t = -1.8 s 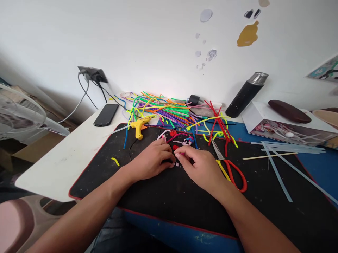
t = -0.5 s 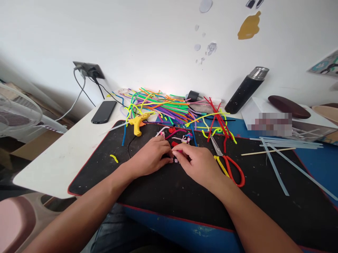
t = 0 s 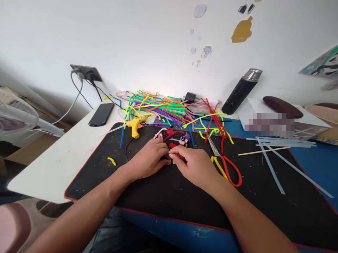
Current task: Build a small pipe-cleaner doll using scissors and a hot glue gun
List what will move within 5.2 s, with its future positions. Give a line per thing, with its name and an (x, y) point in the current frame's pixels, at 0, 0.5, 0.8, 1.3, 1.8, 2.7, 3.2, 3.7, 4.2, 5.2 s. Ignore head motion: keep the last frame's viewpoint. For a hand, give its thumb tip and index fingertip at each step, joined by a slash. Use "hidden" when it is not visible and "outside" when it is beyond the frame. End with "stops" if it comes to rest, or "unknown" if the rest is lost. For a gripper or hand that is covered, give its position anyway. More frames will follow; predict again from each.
small pale pink pipe-cleaner piece: (171, 153) (170, 154) (170, 154) (170, 154) (173, 144) (169, 143) (164, 127) (162, 130) (186, 133) (185, 135)
left hand: (172, 160)/(170, 160) (171, 160)/(171, 160) (171, 161)/(171, 160) (171, 160)/(172, 161) (170, 160)/(172, 162) (169, 161)/(173, 160) (168, 159)/(174, 155) (166, 156)/(175, 153) (168, 156)/(172, 156) (170, 154)/(173, 158)
right hand: (172, 154)/(170, 157) (172, 155)/(170, 158) (172, 155)/(169, 157) (172, 155)/(169, 158) (174, 149)/(170, 151) (170, 144)/(165, 147) (166, 129)/(162, 130) (165, 131)/(160, 132) (188, 133)/(184, 135) (186, 135)/(182, 136)

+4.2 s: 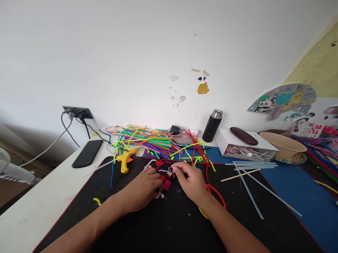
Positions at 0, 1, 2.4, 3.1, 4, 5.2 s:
small pale pink pipe-cleaner piece: (173, 167) (171, 169) (169, 171) (168, 172) (167, 173) (166, 175)
left hand: (158, 193)/(161, 193) (160, 191)/(162, 195) (160, 193)/(162, 195) (161, 191)/(161, 195) (164, 193)/(165, 199) (164, 195)/(166, 196)
right hand: (174, 168)/(171, 169) (173, 169)/(169, 170) (170, 172)/(167, 173) (169, 173)/(166, 174) stops

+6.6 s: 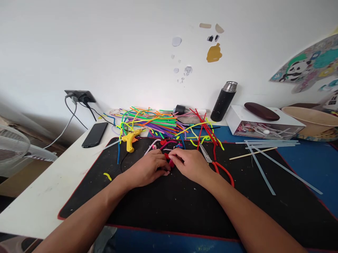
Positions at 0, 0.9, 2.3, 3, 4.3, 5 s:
left hand: (169, 172)/(170, 173) (169, 172)/(170, 176) (169, 174)/(170, 176) (170, 173)/(169, 175) (167, 164)/(168, 168) (169, 165)/(168, 169)

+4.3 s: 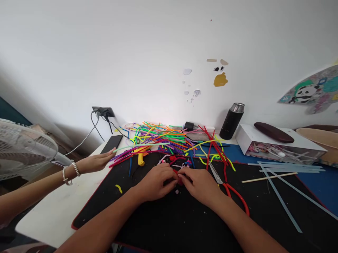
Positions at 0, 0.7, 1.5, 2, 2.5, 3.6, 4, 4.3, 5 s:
pale green pipe cleaner: (144, 146) (144, 146) (155, 163) (126, 132) (169, 133) (163, 139) stops
small pale pink pipe-cleaner piece: (178, 174) (178, 174) (178, 175) (177, 177) (176, 177) hidden hidden hidden (183, 168)
left hand: (177, 181)/(177, 185) (178, 182)/(177, 186) (150, 160)/(152, 163) (127, 130)/(128, 131) (156, 137)/(158, 138) (183, 177)/(179, 175) (183, 175)/(179, 174) (181, 167)/(177, 169) (175, 181)/(174, 178)
right hand: (181, 175)/(178, 179) (180, 176)/(177, 178) (180, 176)/(177, 178) (179, 177)/(177, 182) (178, 178)/(176, 182) (179, 179)/(177, 183) (178, 178)/(178, 181) (177, 178)/(176, 180) (184, 170)/(181, 172)

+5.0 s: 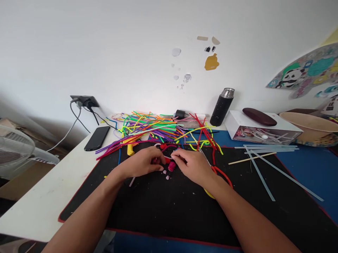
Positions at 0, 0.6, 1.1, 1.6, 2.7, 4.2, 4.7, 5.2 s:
small pale pink pipe-cleaner piece: (172, 155) (170, 158) (169, 160) stops
tiny pale pink pipe-cleaner roll: (167, 177) (167, 177) (167, 177) (167, 177) (167, 177) (167, 177) (166, 178) (157, 161)
left hand: (165, 168)/(164, 165) (165, 173)/(166, 173) (163, 172)/(165, 171) (164, 171)/(163, 170) (165, 172)/(166, 170) (167, 173)/(165, 170) (166, 178)/(169, 180) (158, 165)/(158, 166)

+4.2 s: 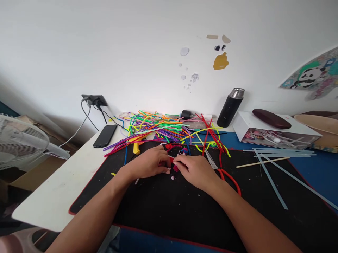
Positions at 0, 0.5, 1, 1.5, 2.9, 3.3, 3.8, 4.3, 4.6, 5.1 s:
small pale pink pipe-cleaner piece: (174, 161) (174, 162) (174, 161) (174, 161) (174, 162) (173, 162) (174, 163) (173, 163) (176, 160) (183, 148)
tiny pale pink pipe-cleaner roll: (173, 178) (172, 178) (163, 161) (166, 166) stops
left hand: (172, 173)/(170, 170) (171, 178)/(174, 180) (163, 165)/(163, 166) (163, 166)/(167, 167) (164, 166)/(168, 165) (163, 166)/(168, 167) (166, 169)/(171, 165) (168, 169)/(169, 170) (163, 163)/(167, 160) (173, 156)/(175, 155)
right hand: (176, 163)/(173, 163) (176, 163)/(173, 162) (176, 162)/(173, 164) (176, 163)/(174, 165) (176, 164)/(173, 166) (176, 164)/(173, 166) (175, 164)/(173, 166) (175, 164)/(174, 166) (177, 162)/(175, 164) (186, 148)/(183, 151)

